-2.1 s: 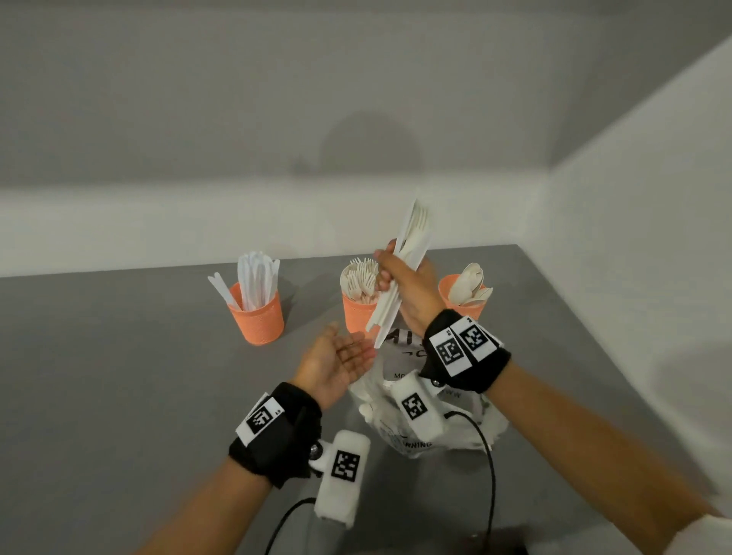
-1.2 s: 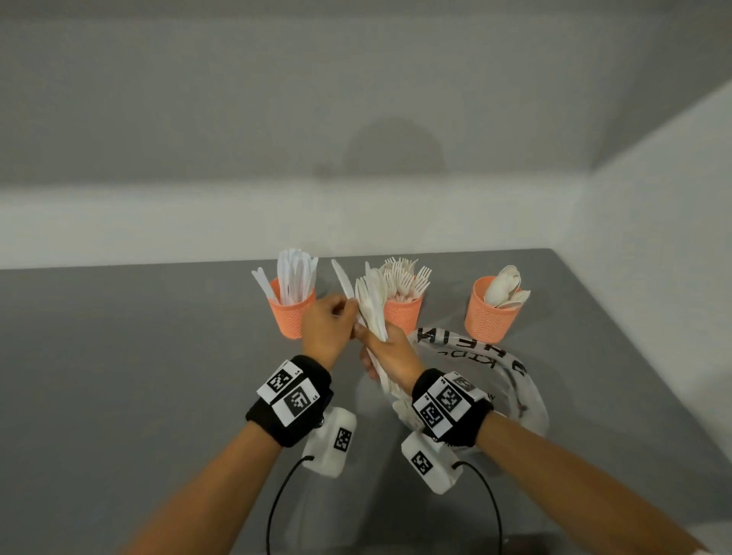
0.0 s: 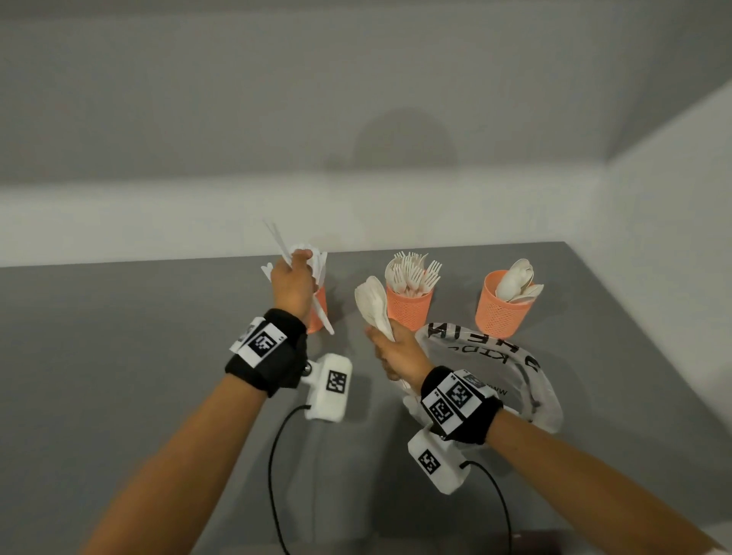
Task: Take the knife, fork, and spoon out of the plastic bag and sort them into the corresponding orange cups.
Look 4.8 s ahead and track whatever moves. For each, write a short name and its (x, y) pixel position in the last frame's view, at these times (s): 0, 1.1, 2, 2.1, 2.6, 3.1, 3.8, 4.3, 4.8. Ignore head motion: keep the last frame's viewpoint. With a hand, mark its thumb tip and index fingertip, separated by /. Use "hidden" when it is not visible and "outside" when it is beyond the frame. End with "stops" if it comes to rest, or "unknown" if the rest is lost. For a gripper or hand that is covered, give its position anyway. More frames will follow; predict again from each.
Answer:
bunch of white plastic cutlery with spoons: (382, 320) (382, 309) (403, 325) (407, 321) (413, 300) (496, 270) (537, 237) (517, 266) hidden
white plastic knives: (300, 277) (304, 262) hidden hidden hidden hidden hidden hidden hidden
white plastic forks: hidden hidden hidden (393, 312) (391, 312) (389, 288) (407, 259) (412, 278) hidden
left hand: (299, 252)/(311, 260) (294, 259)/(301, 250) (382, 298)/(377, 290) (380, 293)/(379, 288) (390, 291)/(376, 284) (380, 257)/(377, 252) (402, 230)/(401, 225) (414, 262)/(408, 258) (434, 279)/(416, 260)
right hand: (366, 324)/(369, 331) (371, 296)/(363, 310) (403, 307)/(382, 324) (404, 306)/(391, 324) (410, 304)/(405, 325) (483, 270)/(484, 291) (529, 217)/(518, 246) (502, 263)/(505, 258) (478, 274)/(488, 253)

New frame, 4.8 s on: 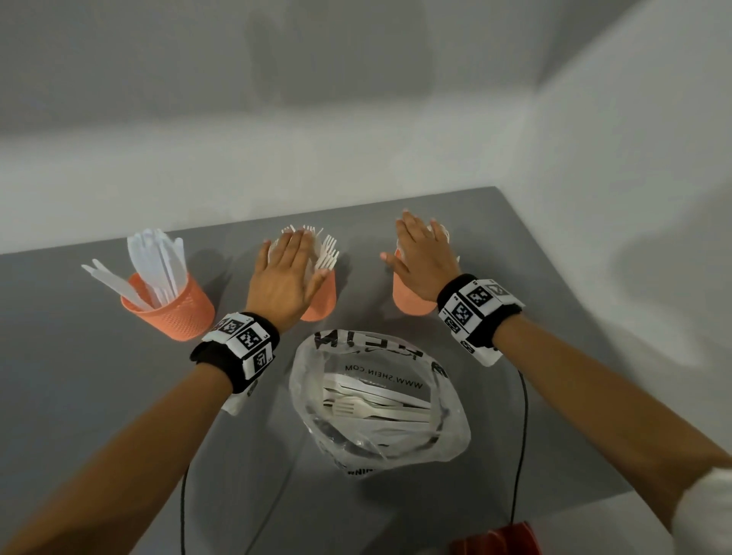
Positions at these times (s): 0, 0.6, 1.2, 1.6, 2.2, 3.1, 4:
clear printed plastic bag: (377, 400) (377, 400) (352, 435) (342, 441) (328, 458) (316, 501) hidden
bunch of white plastic cutlery with spoons: hidden hidden hidden (342, 399) (348, 381) (354, 382) (313, 266)
left hand: (325, 267)/(309, 238) (358, 322)/(346, 338) (319, 397)/(330, 372) (302, 381)/(322, 358) (279, 362)/(299, 341) (290, 366)/(304, 349) (258, 325)/(300, 334)
right hand: (385, 249)/(399, 220) (351, 405)/(357, 395) (350, 443)/(342, 381) (354, 416)/(340, 411) (359, 397)/(363, 394) (365, 398)/(361, 401) (270, 240)/(284, 280)

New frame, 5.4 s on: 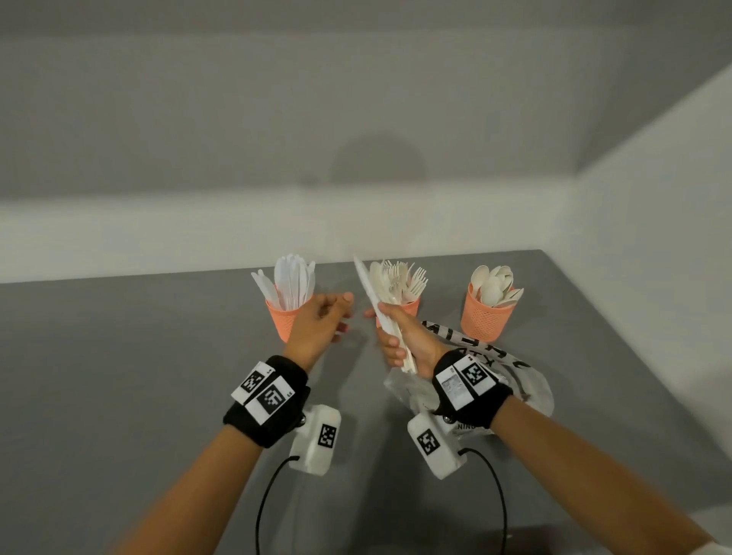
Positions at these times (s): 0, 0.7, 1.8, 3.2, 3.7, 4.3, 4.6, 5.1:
bunch of white plastic cutlery with spoons: (385, 317) (374, 331) (382, 308) (397, 317) (409, 322) (439, 314) (500, 275) (533, 248)
white plastic knives: hidden (343, 318) (281, 274) hidden hidden hidden hidden hidden
white plastic forks: hidden hidden hidden (344, 324) (364, 326) (346, 317) (379, 312) (390, 256)
left hand: (349, 291)/(348, 301) (335, 292)/(334, 291) (274, 259)/(276, 249) (366, 278)/(378, 287) (380, 281)/(391, 299) (358, 281)/(359, 288) (376, 270)/(385, 297) (395, 227)/(387, 216)
right hand: (378, 305)/(363, 314) (354, 319)/(335, 326) (389, 289)/(356, 309) (387, 297)/(378, 323) (393, 295)/(378, 321) (428, 301)/(418, 307) (493, 270)/(490, 251) (536, 239)/(533, 231)

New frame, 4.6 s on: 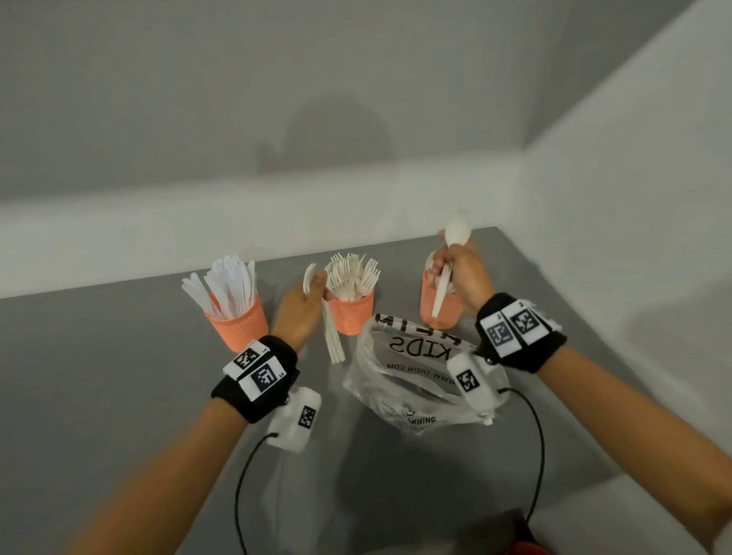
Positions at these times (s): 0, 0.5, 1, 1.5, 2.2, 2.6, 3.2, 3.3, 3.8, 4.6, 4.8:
clear printed plastic bag: (414, 375) (414, 375) (414, 375) (414, 375) (414, 375) (414, 375) (409, 395) (409, 388) (407, 389) (403, 408) (394, 418)
bunch of white plastic cutlery with spoons: (450, 263) (482, 231) (468, 257) hidden hidden hidden hidden hidden hidden hidden hidden
white plastic forks: (325, 315) (333, 252) (355, 253) (359, 272) hidden hidden hidden hidden hidden hidden hidden
bunch of white plastic cutlery with spoons: hidden hidden (415, 402) (415, 402) (415, 402) (415, 402) (390, 403) (393, 395) (391, 385) (390, 384) (383, 383)
left hand: (318, 269)/(330, 298) (334, 219)/(324, 208) (358, 218)/(355, 215) (360, 241)/(357, 234) (386, 265)/(353, 240) (406, 327)/(394, 337) (376, 388)/(373, 392) (375, 393)/(372, 395) (375, 391)/(359, 358) (354, 392)/(357, 362) (340, 397)/(339, 364)
right hand: (441, 259)/(438, 239) (485, 221)/(481, 214) (470, 260)/(465, 248) (453, 261)/(442, 245) (426, 266)/(436, 244) (413, 385)/(419, 390) (405, 414)/(407, 407) (406, 415)/(405, 375) (405, 415)/(409, 372) (396, 405)/(396, 386) (386, 405)/(381, 376)

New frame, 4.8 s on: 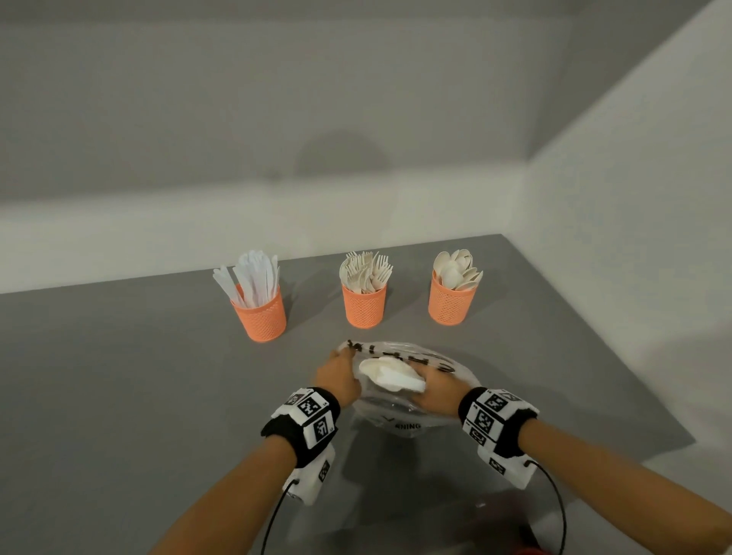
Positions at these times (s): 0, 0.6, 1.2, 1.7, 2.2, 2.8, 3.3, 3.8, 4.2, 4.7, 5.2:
clear printed plastic bag: (406, 395) (417, 382) (418, 363) stops
bunch of white plastic cutlery with spoons: (393, 374) (467, 275) (389, 265) (348, 305) (334, 319) (356, 313) (359, 319) (352, 331) (349, 336) (364, 325) (371, 322)
white plastic knives: hidden hidden hidden hidden hidden (329, 321) (301, 313) (301, 326) (307, 339) (256, 298) (238, 256)
left hand: (355, 379)/(354, 351) (364, 357)/(366, 333) (324, 320)/(359, 330) (349, 307)/(347, 310) (350, 304)/(345, 310) (306, 295)/(315, 305) (278, 281)/(293, 287) (321, 290)/(324, 302) (319, 314)/(329, 322) (250, 258)/(261, 275) (250, 233)/(249, 247)
right hand: (398, 386)/(393, 362) (430, 277)/(447, 284) (351, 263)/(364, 264) (327, 326)/(326, 336) (317, 348)/(313, 353) (335, 311)/(322, 326) (339, 316)/(328, 332) (327, 323)/(310, 336) (324, 329)/(314, 345) (346, 325)/(335, 333) (355, 307)/(349, 324)

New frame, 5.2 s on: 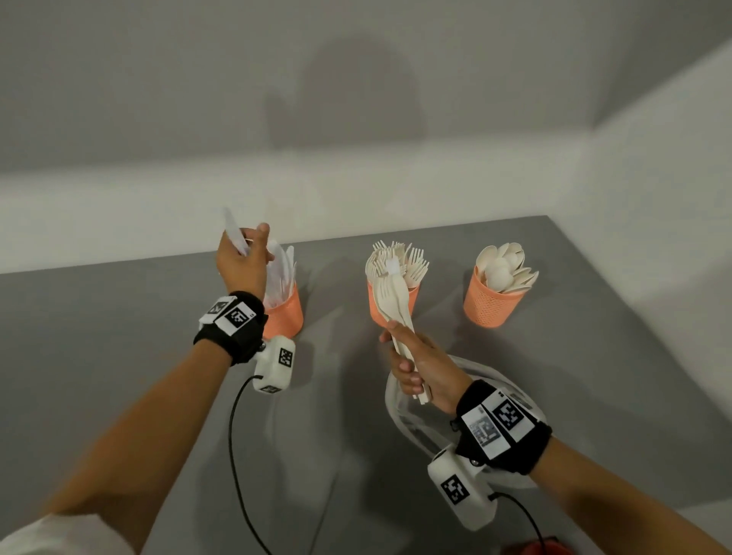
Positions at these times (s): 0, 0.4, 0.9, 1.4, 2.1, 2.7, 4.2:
bunch of white plastic cutlery with spoons: (401, 326) (394, 328) (397, 337) (415, 354) (426, 369) (419, 356) (405, 359)
white plastic knives: (248, 252) (277, 271) hidden hidden hidden hidden hidden
white plastic knife: hidden hidden hidden hidden (391, 358) (247, 241) hidden
left hand: (262, 223)/(260, 240) (284, 249)/(289, 259) (385, 276)/(393, 275) (403, 292)/(421, 312) (365, 317)/(366, 310) (226, 211)/(226, 183) (393, 321)/(388, 322)
right hand: (389, 321)/(382, 342) (381, 325)/(378, 347) (372, 339)/(390, 364) (395, 347)/(405, 376) (405, 365)/(387, 372) (397, 342)/(395, 355) (398, 341)/(376, 375)

